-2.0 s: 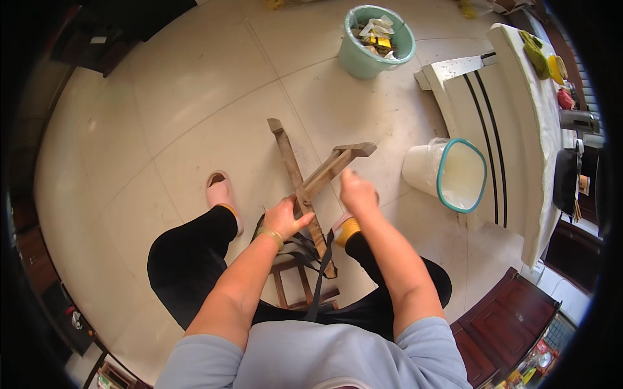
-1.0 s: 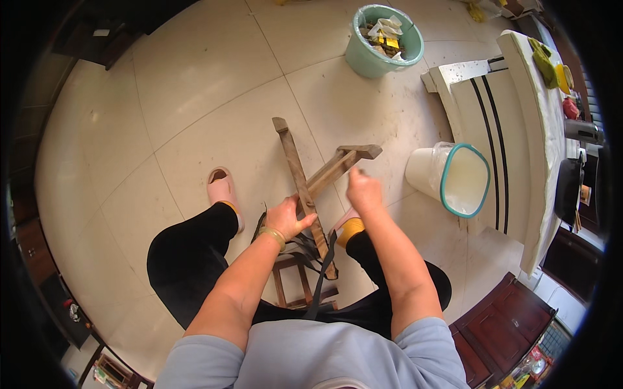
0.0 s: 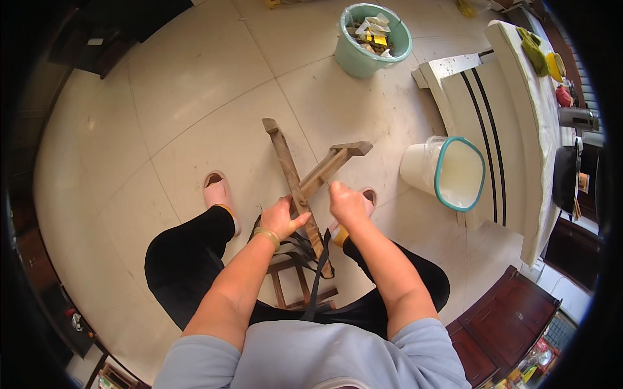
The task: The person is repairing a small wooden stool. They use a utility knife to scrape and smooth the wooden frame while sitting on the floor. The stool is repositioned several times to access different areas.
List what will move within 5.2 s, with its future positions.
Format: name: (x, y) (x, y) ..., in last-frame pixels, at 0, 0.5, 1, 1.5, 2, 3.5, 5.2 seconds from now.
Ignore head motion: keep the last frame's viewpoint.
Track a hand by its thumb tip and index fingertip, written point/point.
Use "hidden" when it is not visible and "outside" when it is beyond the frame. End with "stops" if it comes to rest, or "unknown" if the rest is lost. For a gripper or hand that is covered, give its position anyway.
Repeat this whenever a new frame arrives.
yellow and black utility knife: hidden hidden (350, 174) (354, 167) hidden (345, 231) (371, 223)
left hand: (308, 216)/(294, 198) (310, 218)/(295, 198) (310, 218)/(296, 198) (309, 219)/(295, 199) (308, 216)/(295, 197) (310, 212)/(293, 196) (304, 205)/(279, 179)
right hand: (336, 191)/(338, 190) (324, 204)/(326, 202) (350, 182)/(350, 178) (356, 175)/(356, 172) (341, 187)/(340, 184) (336, 203)/(333, 210) (371, 193)/(370, 198)

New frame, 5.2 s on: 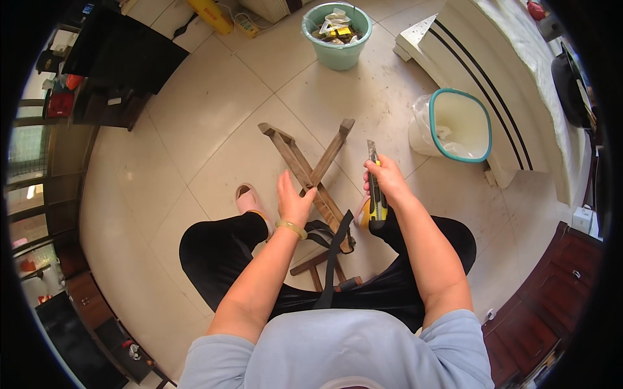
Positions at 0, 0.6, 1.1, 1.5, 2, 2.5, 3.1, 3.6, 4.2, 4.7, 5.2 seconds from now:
yellow and black utility knife: (376, 190) (351, 172) hidden hidden hidden hidden hidden hidden hidden hidden hidden
left hand: (313, 188)/(287, 171) (304, 194)/(291, 181) (318, 203)/(309, 182) (321, 199)/(317, 173) (322, 201)/(320, 176) stops
right hand: (366, 161)/(368, 166) (352, 178)/(357, 176) (350, 162)/(351, 160) (351, 159)/(354, 154) (344, 180)/(348, 177) (349, 162)/(355, 162) (353, 163)/(356, 160) (355, 182)/(357, 183) (356, 182)/(359, 184) (350, 192)/(352, 194) (352, 180)/(354, 181)

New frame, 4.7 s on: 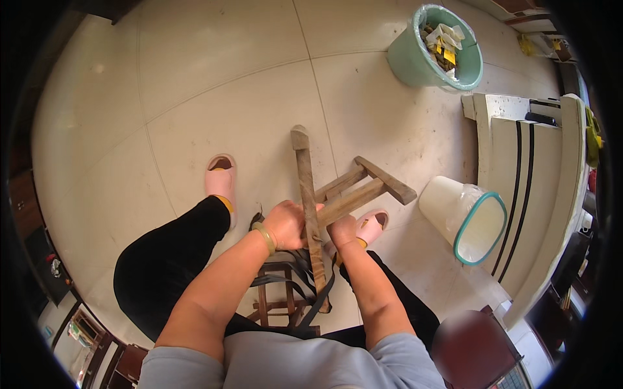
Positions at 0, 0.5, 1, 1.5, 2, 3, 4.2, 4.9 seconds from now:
wooden folding stool: (315, 216) (316, 216) (314, 215) (313, 215) (312, 210) (311, 250) (316, 247) (313, 217)
yellow and black utility knife: hidden hidden hidden hidden (377, 227) (373, 276) (345, 246) (352, 251)
left hand: (312, 237)/(322, 207) (309, 236)/(321, 207) (311, 235)/(321, 205) (308, 232)/(320, 205) (299, 231)/(299, 197) (237, 249)/(235, 220) (281, 261)/(277, 235) (316, 196)/(294, 178)
right hand: (336, 216)/(337, 217) (346, 205)/(346, 206) (360, 196)/(359, 197) (330, 218)/(331, 217) (369, 232)/(379, 230) (363, 264)/(373, 262) (341, 257)/(355, 253) (350, 261)/(363, 259)

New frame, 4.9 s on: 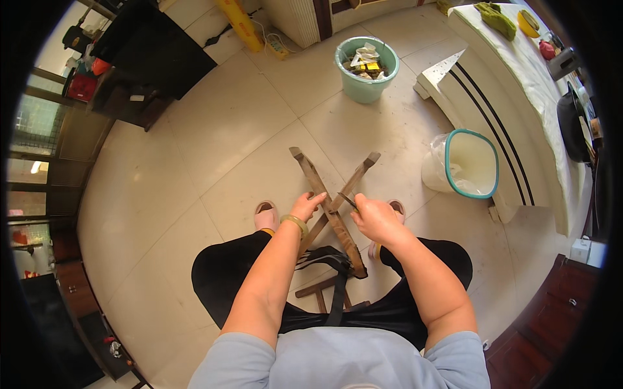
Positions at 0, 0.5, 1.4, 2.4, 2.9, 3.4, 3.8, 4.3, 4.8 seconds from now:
wooden folding stool: (330, 209) (332, 208) (332, 181) (338, 195) stops
yellow and black utility knife: (351, 204) (354, 207) (344, 216) (336, 228) (326, 235) (325, 239) stops
left hand: (326, 193)/(313, 195) (329, 190)/(327, 196) (326, 195)/(326, 189) (328, 223)/(324, 210) stops
right hand: (354, 213)/(363, 209) (355, 217)/(364, 213) (348, 227)/(357, 221) (341, 240)/(348, 231) (333, 247)/(337, 236) (332, 250)/(335, 237) (333, 251)/(333, 236) (333, 254)/(337, 243) (334, 252)/(340, 243)

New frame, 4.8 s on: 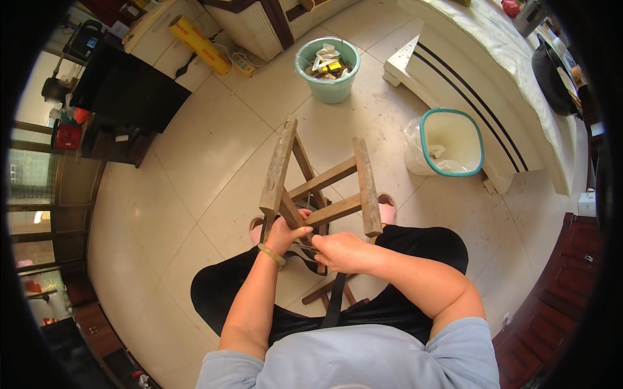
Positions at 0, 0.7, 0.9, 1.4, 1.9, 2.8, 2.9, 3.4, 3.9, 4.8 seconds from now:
wooden folding stool: (313, 201) (310, 198) (311, 197) (317, 196) (326, 196) (320, 194) (317, 194) (314, 196) (281, 204) (281, 215)
yellow and black utility knife: (311, 248) (314, 244) (316, 244) (317, 243) (316, 244) (314, 242) (313, 243) (314, 248) (320, 239) (341, 188)
left hand: (311, 231)/(307, 219) (323, 224)/(318, 201) (325, 222)/(323, 202) (327, 217)/(327, 201) (336, 218)/(332, 203) (328, 212)/(326, 203) (325, 210)/(324, 201) (313, 203)/(312, 196) (259, 192)/(262, 193) (241, 218)/(258, 207)
right hand: (318, 257)/(324, 248) (319, 254)/(327, 246) (319, 254)/(328, 247) (320, 253)/(328, 245) (320, 253)/(327, 245) (317, 252)/(326, 244) (317, 252)/(326, 244) (322, 255)/(330, 248) (328, 249)/(335, 240) (339, 199)/(350, 195)

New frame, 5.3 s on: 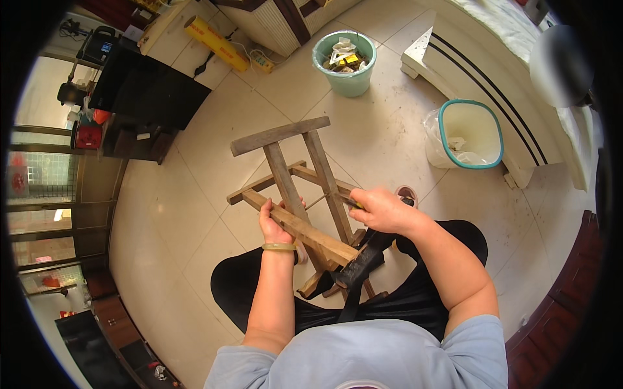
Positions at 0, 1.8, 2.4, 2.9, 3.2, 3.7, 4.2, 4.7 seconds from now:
wooden folding stool: (308, 209) (327, 223) (323, 237) (318, 241) (318, 242) (319, 228) (311, 212) (288, 222)
yellow and black utility knife: (349, 201) (338, 233) (311, 267) (313, 269) (346, 218) (374, 218) (386, 223) (358, 280)
left hand: (269, 200)/(290, 196) (304, 220)/(323, 221) (306, 246)/(314, 242) (302, 254)/(312, 246) (299, 253)/(308, 248) (290, 237)/(303, 227) (266, 224)/(285, 212) (231, 218)/(233, 205)
right hand: (352, 213)/(358, 205) (339, 243)/(343, 232) (313, 275)/(321, 267) (312, 277)/(319, 270) (345, 225)/(348, 217) (357, 212)/(366, 208) (366, 214)/(370, 207) (338, 269)/(352, 254)

